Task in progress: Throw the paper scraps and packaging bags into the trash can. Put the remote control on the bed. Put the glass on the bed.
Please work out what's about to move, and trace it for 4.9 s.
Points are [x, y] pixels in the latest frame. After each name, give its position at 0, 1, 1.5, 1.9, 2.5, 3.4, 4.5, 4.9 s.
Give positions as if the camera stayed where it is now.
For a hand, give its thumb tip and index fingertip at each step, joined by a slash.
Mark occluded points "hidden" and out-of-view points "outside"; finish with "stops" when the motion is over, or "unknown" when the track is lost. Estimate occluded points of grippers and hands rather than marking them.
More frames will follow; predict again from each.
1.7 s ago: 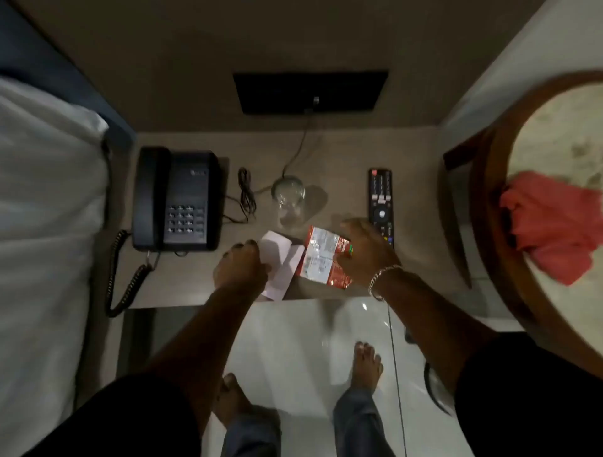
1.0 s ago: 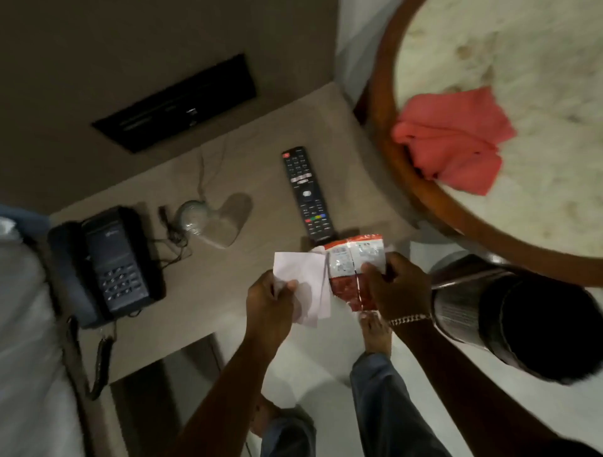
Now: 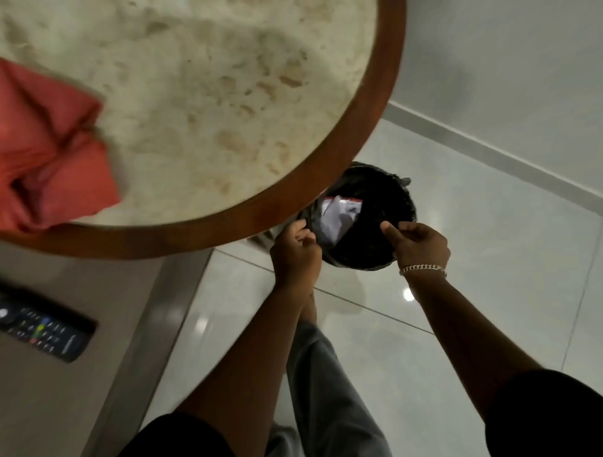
black remote control: [28, 318] [4, 312] outside outside outside hidden outside outside
left hand: [305, 235]/[303, 221] outside outside outside outside outside unknown
right hand: [376, 221]/[388, 228] [24, 315]/[31, 293] outside outside outside outside unknown

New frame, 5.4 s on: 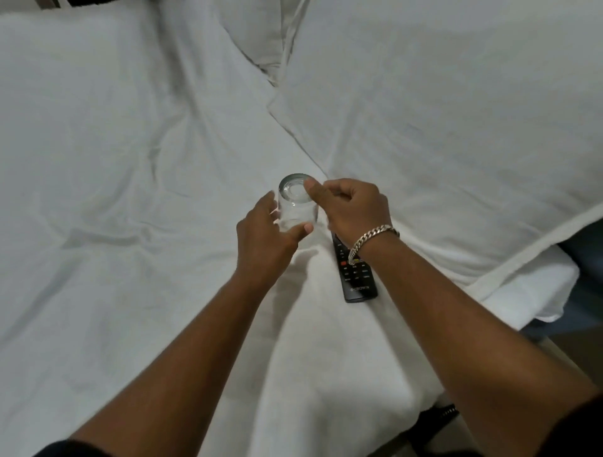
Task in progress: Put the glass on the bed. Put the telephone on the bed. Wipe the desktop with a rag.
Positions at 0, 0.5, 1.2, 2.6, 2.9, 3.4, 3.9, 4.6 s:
black corded telephone: outside outside outside [273, 324] [294, 344] hidden hidden hidden
left hand: [314, 227]/[280, 197] [476, 366]/[466, 333] [576, 449]/[545, 405] [243, 332]/[220, 298] [368, 379]/[365, 341] outside unknown
right hand: [312, 180]/[323, 190] [512, 377]/[506, 365] outside [313, 298]/[324, 289] [411, 361]/[415, 350] outside unknown

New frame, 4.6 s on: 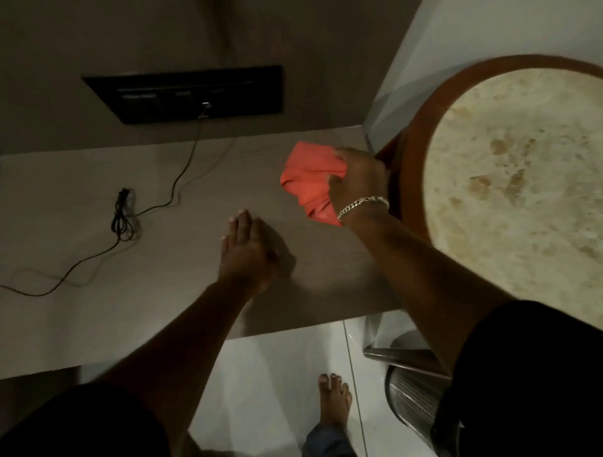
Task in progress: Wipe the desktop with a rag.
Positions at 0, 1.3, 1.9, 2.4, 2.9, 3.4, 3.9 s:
red rag: [316, 181] [296, 228] [211, 234] [157, 215] [19, 202] [45, 196] [28, 293]
left hand: [276, 246]/[253, 215] [244, 205]/[219, 171] [156, 230]/[118, 201] [84, 250]/[39, 223] [28, 234]/outside [58, 188]/[30, 169] [28, 292]/[1, 273]
right hand: [332, 184]/[334, 159] [283, 252]/[295, 218] [213, 259]/[212, 223] [158, 239]/[159, 207] [27, 211]/[21, 182] [113, 236]/[134, 196] [115, 236]/[130, 196]

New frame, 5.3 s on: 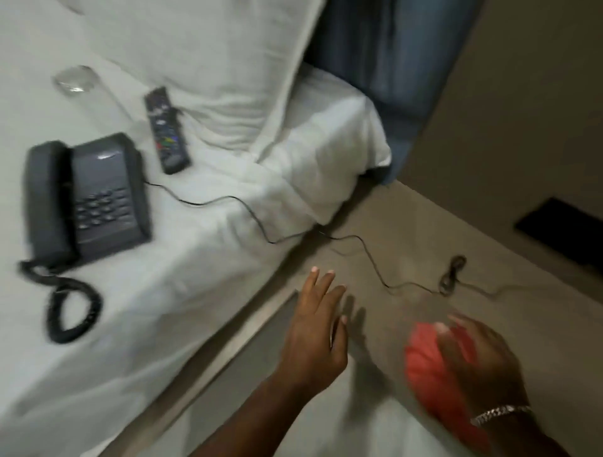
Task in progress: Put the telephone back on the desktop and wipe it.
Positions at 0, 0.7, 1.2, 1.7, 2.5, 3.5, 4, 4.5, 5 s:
black corded telephone: [88, 203] [69, 190] [119, 202] [361, 255] [416, 245] stops
red rag: [443, 377] [444, 356] [445, 341] [445, 341] [445, 341] [442, 260] [429, 260] [418, 269] [388, 250]
left hand: [342, 313]/[344, 284] [20, 193]/[34, 178] [62, 191]/[64, 167] [335, 230]/[327, 209] [397, 251]/[380, 215] [393, 275]/[375, 226] [392, 275]/[374, 226] [392, 276]/[372, 225] [378, 281]/[372, 234]
right hand: [438, 323]/[440, 324] [114, 177]/[128, 169] [170, 235]/[187, 195] [389, 287]/[405, 263] [438, 316]/[449, 301] [437, 272]/[437, 257] [411, 278]/[411, 254] [414, 278]/[409, 253] [376, 264]/[378, 236]

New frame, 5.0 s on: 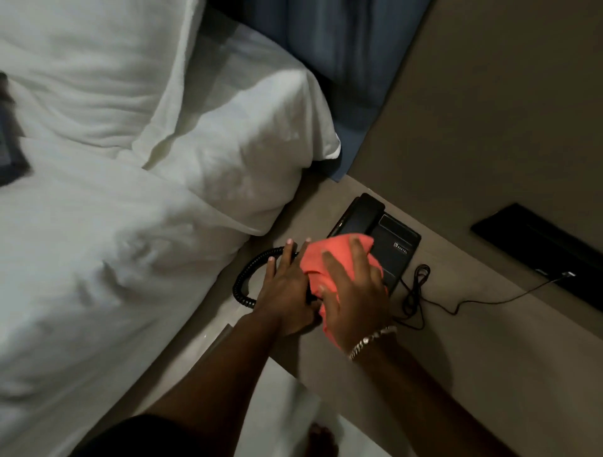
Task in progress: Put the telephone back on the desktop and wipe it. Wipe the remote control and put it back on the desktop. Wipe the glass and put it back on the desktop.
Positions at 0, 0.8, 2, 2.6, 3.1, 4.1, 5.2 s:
black remote control: [6, 132] outside [559, 326] outside [578, 447] [588, 436] [588, 436]
clear drinking glass: outside outside outside outside outside outside [111, 71]
red rag: [336, 273] outside outside outside outside [182, 175] outside
left hand: [326, 303]/[317, 245] outside [555, 365]/outside outside [573, 448]/[570, 441] [73, 155]/[84, 130] [60, 58]/[63, 25]
right hand: [324, 286]/[324, 252] outside outside outside outside [181, 213]/[198, 139] [12, 124]/outside

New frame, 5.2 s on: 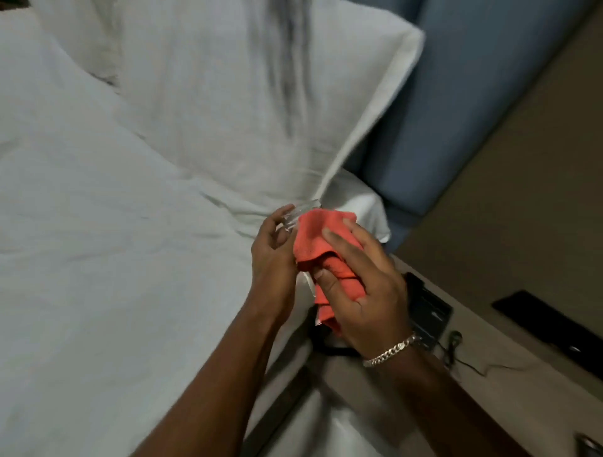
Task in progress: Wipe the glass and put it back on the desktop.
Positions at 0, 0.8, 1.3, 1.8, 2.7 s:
clear drinking glass: [300, 217] outside [600, 414] [542, 430] outside
red rag: [329, 259] outside outside outside outside
left hand: [309, 229]/[301, 210] outside [589, 379]/[550, 350] [536, 447]/[524, 388] outside
right hand: [321, 267]/[328, 229] outside outside outside outside

